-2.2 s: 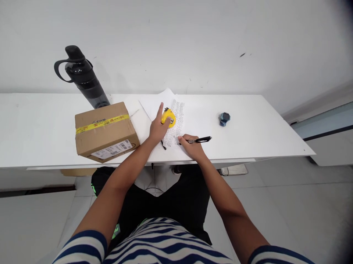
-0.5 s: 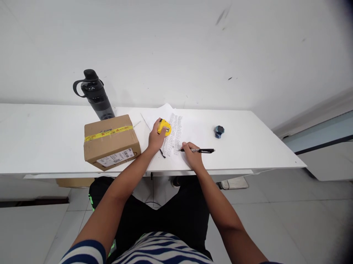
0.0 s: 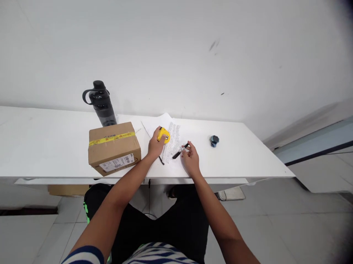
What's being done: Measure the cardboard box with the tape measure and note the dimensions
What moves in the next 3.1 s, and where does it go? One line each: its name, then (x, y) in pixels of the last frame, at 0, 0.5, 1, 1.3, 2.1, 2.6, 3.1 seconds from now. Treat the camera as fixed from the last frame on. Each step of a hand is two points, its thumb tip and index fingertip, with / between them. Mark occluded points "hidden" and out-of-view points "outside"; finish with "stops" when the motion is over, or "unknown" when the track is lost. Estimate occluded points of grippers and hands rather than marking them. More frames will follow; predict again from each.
yellow tape measure: (164, 136) (168, 136) (128, 147) (87, 127) (93, 145) (108, 140) (148, 130)
cardboard box with yellow tape and white label: (114, 148) (114, 148) (114, 148) (123, 155) (123, 158) (123, 158) (121, 153)
left hand: (164, 135)/(160, 127) (169, 140)/(166, 129) (135, 159)/(109, 134) (102, 156)/(89, 149) (102, 155)/(95, 147) (98, 156)/(91, 146) (95, 156)/(90, 147)
right hand: (183, 149)/(187, 142) (183, 147)/(188, 140) (129, 172)/(131, 117) (80, 141)/(83, 109) (95, 150)/(82, 136) (111, 146)/(96, 134) (149, 136)/(141, 125)

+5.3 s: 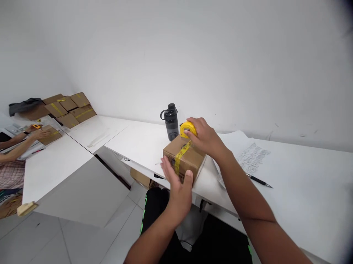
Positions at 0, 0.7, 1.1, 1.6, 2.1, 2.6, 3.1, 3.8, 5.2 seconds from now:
yellow tape measure: (188, 131) (172, 149) (172, 151) (222, 156) (237, 169) (225, 165) (182, 150) (190, 141) (178, 152)
cardboard box with yellow tape and white label: (184, 158) (187, 170) (190, 171) (193, 167) (196, 168) (193, 169) (192, 173) (180, 176) (179, 171)
left hand: (188, 171)/(166, 156) (171, 159)/(168, 148) (175, 161)/(169, 152) (176, 159)/(175, 151) (176, 157)/(179, 149) (175, 158)/(176, 150) (176, 156)/(178, 149) (159, 175)/(165, 169) (170, 159)/(168, 146)
right hand: (188, 131)/(185, 120) (172, 152)/(166, 143) (172, 153)/(163, 143) (225, 162)/(218, 148) (240, 176)/(234, 160) (227, 171)/(222, 154) (183, 155)/(178, 142) (188, 145)/(192, 131) (183, 157)/(175, 144)

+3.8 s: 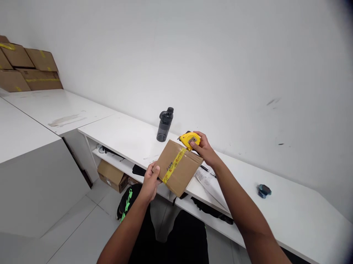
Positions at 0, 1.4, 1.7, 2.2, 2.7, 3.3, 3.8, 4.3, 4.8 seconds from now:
yellow tape measure: (190, 140) (182, 147) (206, 154) (210, 153) (206, 153) (209, 159) (206, 159) (214, 142) (216, 141)
black pen: (207, 171) (207, 171) (207, 171) (207, 171) hidden hidden (210, 168) (236, 179) (223, 181)
cardboard box with yellow tape and white label: (176, 168) (177, 164) (178, 161) (178, 161) (178, 160) (179, 157) (182, 155) (190, 147) (191, 146)
left hand: (159, 165)/(160, 162) (172, 152)/(169, 141) (169, 151)/(170, 147) (167, 150)/(170, 149) (166, 153)/(169, 148) (170, 154)/(168, 147) (172, 154)/(170, 146) (185, 146)/(180, 140) (187, 146)/(181, 138)
right hand: (190, 142)/(192, 133) (186, 151)/(179, 140) (209, 158)/(203, 148) (216, 158)/(207, 148) (206, 164)/(214, 140) (204, 171)/(205, 162) (217, 171)/(215, 169) (234, 165)/(228, 169) (212, 171)/(212, 180)

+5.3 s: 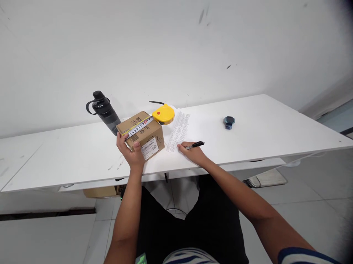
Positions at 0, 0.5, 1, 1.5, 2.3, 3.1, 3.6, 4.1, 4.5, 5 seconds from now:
black pen: (192, 146) (192, 146) (193, 146) (193, 145) (195, 145) (198, 145) (197, 146) (213, 132) (218, 159) (206, 146)
white paper with handwriting: (176, 137) (176, 137) (176, 137) (176, 137) (176, 137) (180, 140) (183, 138) (189, 137) (184, 144) (185, 144)
right hand: (178, 145)/(183, 152) (178, 146)/(183, 153) (179, 146)/(185, 153) (180, 146)/(187, 153) (181, 145)/(188, 152) (186, 141)/(189, 136) (189, 147)/(185, 138) (202, 128)/(203, 122) (208, 154)/(207, 147) (199, 141)/(199, 135)

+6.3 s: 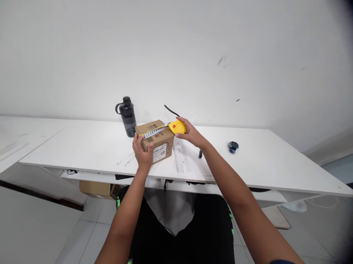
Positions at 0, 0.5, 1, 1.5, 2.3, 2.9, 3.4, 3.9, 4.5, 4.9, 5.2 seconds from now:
yellow tape measure: (178, 128) (179, 127) (178, 125) (168, 122) (187, 104) (155, 122) (189, 100) (149, 123) (164, 132) (174, 144) (172, 146)
cardboard box with yellow tape and white label: (155, 142) (155, 144) (157, 144) (157, 145) stops
left hand: (152, 144)/(144, 136) (148, 145)/(145, 137) (147, 145)/(145, 137) (148, 145)/(144, 136) (154, 155)/(136, 146) (143, 134)/(143, 132) (144, 135)/(144, 133) (143, 135)/(143, 134) (152, 131)/(155, 126) stops
right hand: (175, 134)/(177, 116) (178, 128)/(176, 123) (180, 114)/(177, 125) (162, 132)/(164, 120) (185, 98)/(196, 103) (154, 129)/(156, 115) (186, 100)/(187, 99) (146, 127)/(147, 114) (163, 138)/(162, 125) (170, 150)/(172, 133) (170, 152)/(173, 135)

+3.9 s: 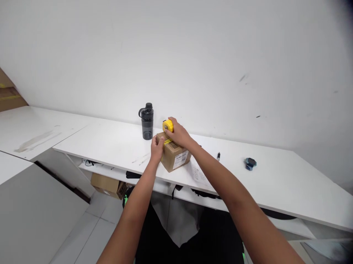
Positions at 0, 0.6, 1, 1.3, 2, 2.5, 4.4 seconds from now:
yellow tape measure: (168, 126) (183, 136) (192, 148) (190, 149) (189, 148) (186, 141) hidden
left hand: (162, 137)/(161, 136) (170, 134)/(173, 130) (169, 134)/(172, 131) (168, 133)/(172, 130) (168, 133)/(171, 129) (168, 133)/(172, 130) (169, 134)/(171, 136)
right hand: (165, 130)/(167, 118) (181, 142)/(182, 130) (188, 153)/(191, 138) (188, 155)/(191, 140) (187, 155)/(190, 142) (185, 149)/(189, 141) unknown

